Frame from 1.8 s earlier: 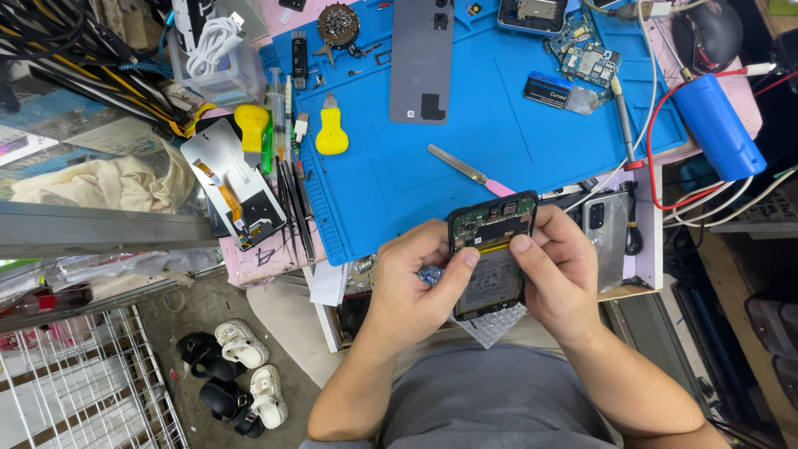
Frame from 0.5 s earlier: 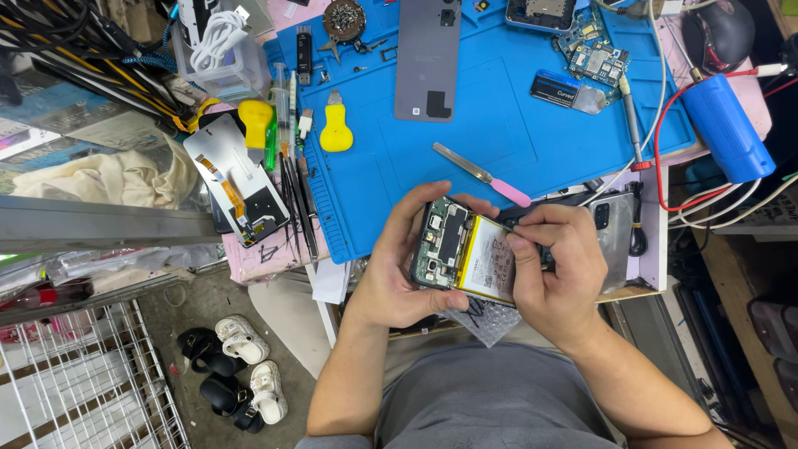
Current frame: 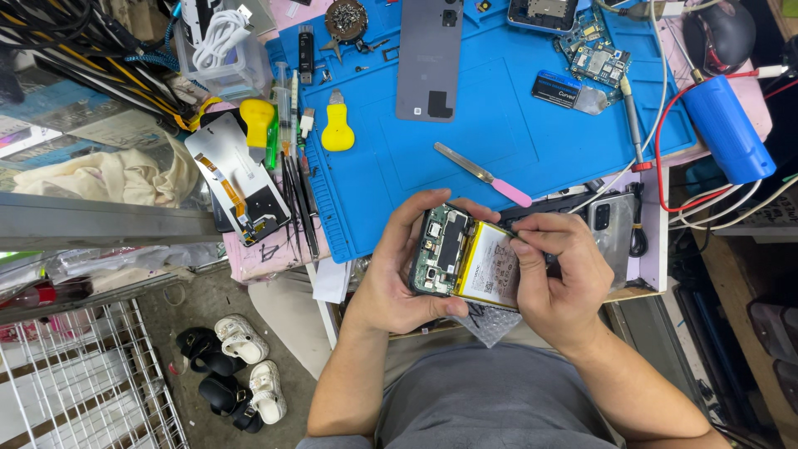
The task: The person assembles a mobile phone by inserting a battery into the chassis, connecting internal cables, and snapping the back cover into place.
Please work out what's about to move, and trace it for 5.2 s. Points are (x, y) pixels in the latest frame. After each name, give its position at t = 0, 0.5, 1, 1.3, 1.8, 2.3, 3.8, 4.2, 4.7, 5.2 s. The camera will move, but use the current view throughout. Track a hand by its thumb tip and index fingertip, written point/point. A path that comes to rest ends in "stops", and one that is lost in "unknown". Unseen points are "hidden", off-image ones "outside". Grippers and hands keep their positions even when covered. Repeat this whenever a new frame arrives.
black OPPO smartphone with open back: (478, 259) (477, 265) (476, 267) (477, 267) (465, 256) (474, 258) (478, 257) (480, 260) (482, 261) (475, 237)
silver phone battery with yellow edges: (491, 268) (493, 271) (495, 274) (506, 280) (543, 266) (508, 270) (496, 267) (497, 268) (498, 267) (495, 245)
left hand: (467, 320)/(443, 195) (467, 328)/(443, 202) (466, 328)/(442, 205) (467, 327)/(437, 202) (449, 314)/(421, 186) (460, 315)/(434, 188) (462, 315)/(445, 187) (464, 320)/(451, 198) (467, 322)/(453, 196) (465, 282)/(431, 162)
right hand: (516, 235)/(529, 238) (519, 237)/(532, 246) (529, 241)/(545, 249) (553, 255)/(576, 259) (527, 326)/(543, 217) (493, 308)/(488, 243) (484, 312)/(480, 230) (485, 313)/(473, 236) (485, 314)/(469, 243) (476, 287)/(465, 223)

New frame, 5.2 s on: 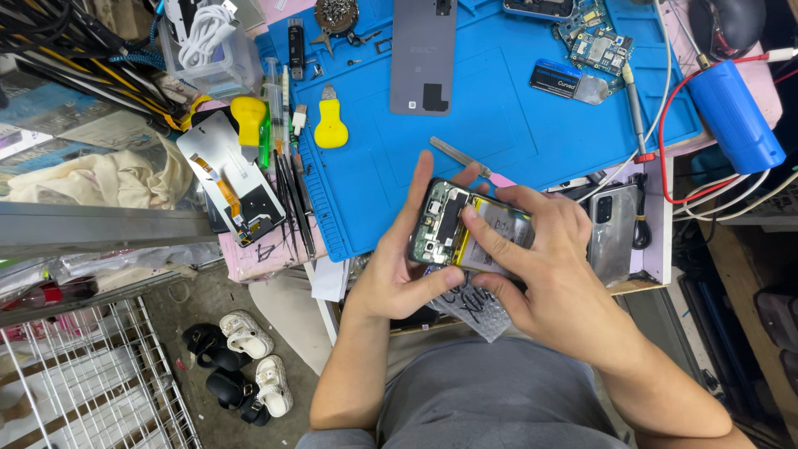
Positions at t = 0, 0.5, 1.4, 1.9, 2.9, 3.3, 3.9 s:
black OPPO smartphone with open back: (475, 233) (461, 240) (454, 253) (438, 228) (448, 257) stops
silver phone battery with yellow edges: (496, 241) (479, 253) (474, 266) hidden hidden hidden hidden
left hand: (466, 280)/(428, 157) (457, 253)/(435, 163) (404, 246)/(435, 180) (434, 235)/(431, 204) (442, 254)/(450, 216) (444, 258)/(450, 223) (444, 257)/(448, 227)
right hand: (478, 284)/(465, 219) (510, 265)/(493, 224) (499, 260)/(469, 260) (510, 274)/(498, 237) (491, 277)/(490, 271) stops

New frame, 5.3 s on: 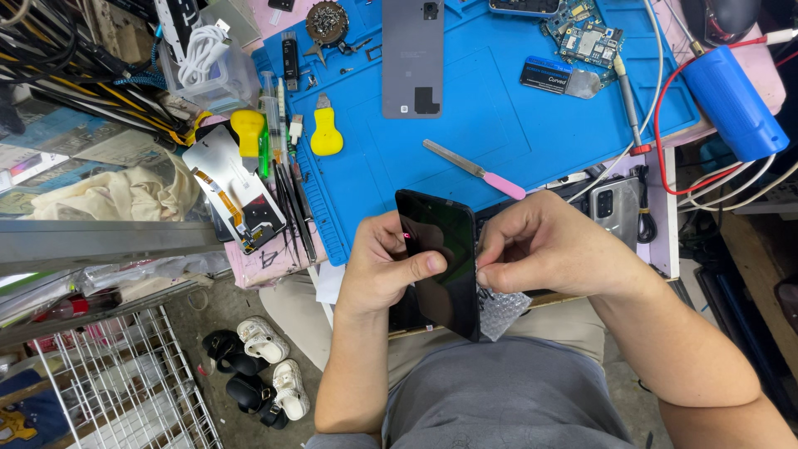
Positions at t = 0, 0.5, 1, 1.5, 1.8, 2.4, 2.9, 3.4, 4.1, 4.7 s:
black OPPO smartphone with open back: (440, 262) (440, 261) (440, 261) (421, 171) (436, 151) (450, 25) (444, 21) (441, 38) (449, 30) (452, 25)
left hand: (440, 261)/(444, 229) (440, 261)/(444, 226) (441, 259)/(445, 224) (428, 170)/(418, 152) (443, 154)/(431, 129) (445, 57)/outside (441, 41)/outside (436, 39)/(432, 14) (458, 87)/(442, 11) (458, 98)/(432, 1)
right hand: (484, 281)/(488, 278) (483, 279)/(487, 275) (485, 279)/(488, 275) (464, 233)/(458, 224) (467, 208)/(467, 212) (475, 107)/(465, 100) (489, 93)/(467, 84) (487, 88)/(466, 87) (500, 67)/(469, 73) (493, 70)/(469, 73)

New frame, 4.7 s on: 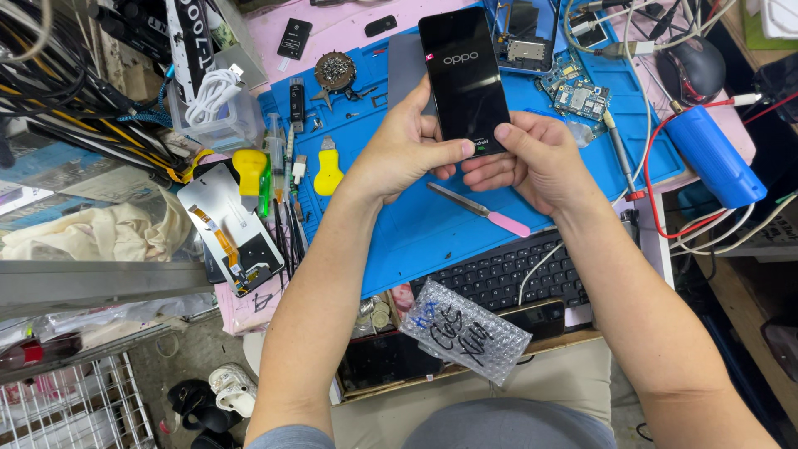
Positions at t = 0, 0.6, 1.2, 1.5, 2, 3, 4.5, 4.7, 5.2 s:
black OPPO smartphone with open back: (465, 84) (474, 73) (480, 76) (480, 85) (487, 106) (473, 105) (450, 115) (446, 121) (462, 136)
left hand: (471, 149)/(446, 62) (466, 154)/(431, 42) (459, 131)/(439, 57) (455, 128)/(453, 83) (464, 136)/(438, 76) (465, 125)/(429, 75) (471, 137)/(395, 80) (466, 130)/(395, 72) (487, 157)/(420, 102)
right hand: (504, 125)/(479, 127) (498, 130)/(482, 121) (482, 146)/(480, 120) (484, 148)/(481, 124) (487, 151)/(476, 135) (491, 137)/(490, 117) (474, 141)/(483, 153) (465, 155)/(474, 154) (518, 165)/(461, 111)

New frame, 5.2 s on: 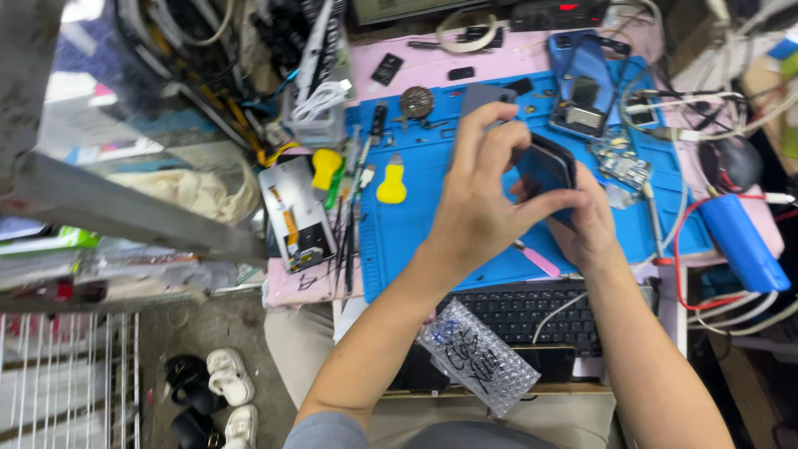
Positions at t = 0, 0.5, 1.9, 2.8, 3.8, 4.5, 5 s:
black OPPO smartphone with open back: (547, 175) (564, 185) (544, 237) (525, 252) (527, 252) (543, 227) (557, 170)
silver phone battery with yellow edges: hidden hidden (567, 227) (549, 238) (547, 239) (567, 221) hidden
left hand: (571, 195)/(529, 137) (557, 203)/(547, 182) (510, 234)/(501, 207) (487, 246)/(477, 237) (459, 229)/(453, 224) (550, 269)/(495, 191) (547, 180)/(540, 128)
right hand: (593, 209)/(541, 156) (619, 221)/(564, 179) (593, 272)/(560, 204) (571, 284)/(546, 215) (577, 285)/(549, 214) (581, 267)/(559, 205) (603, 187)/(546, 175)

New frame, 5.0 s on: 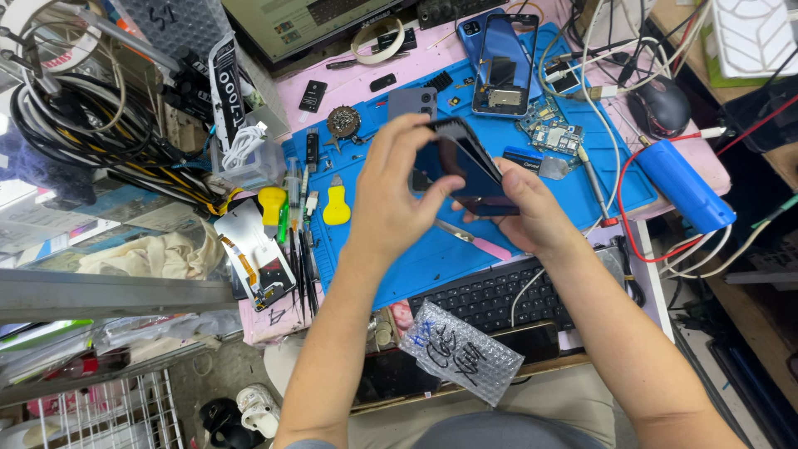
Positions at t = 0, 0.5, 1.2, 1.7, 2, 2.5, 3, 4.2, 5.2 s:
black OPPO smartphone with open back: (468, 171) (446, 156) stops
left hand: (459, 185)/(429, 140) (437, 167)/(404, 113) (428, 156)/(387, 112) (426, 157)/(387, 111) (427, 158)/(390, 107) (428, 158)/(387, 105) (430, 160)/(387, 103) (380, 131)/(390, 124) (396, 144)/(391, 126)
right hand: (517, 175)/(469, 173) (472, 211)/(456, 159) (488, 176)/(469, 157) (489, 171)/(462, 159) (488, 171)/(462, 163) (479, 181)/(460, 163) (478, 181)/(461, 164) (485, 180)/(465, 161) (486, 183)/(465, 161)

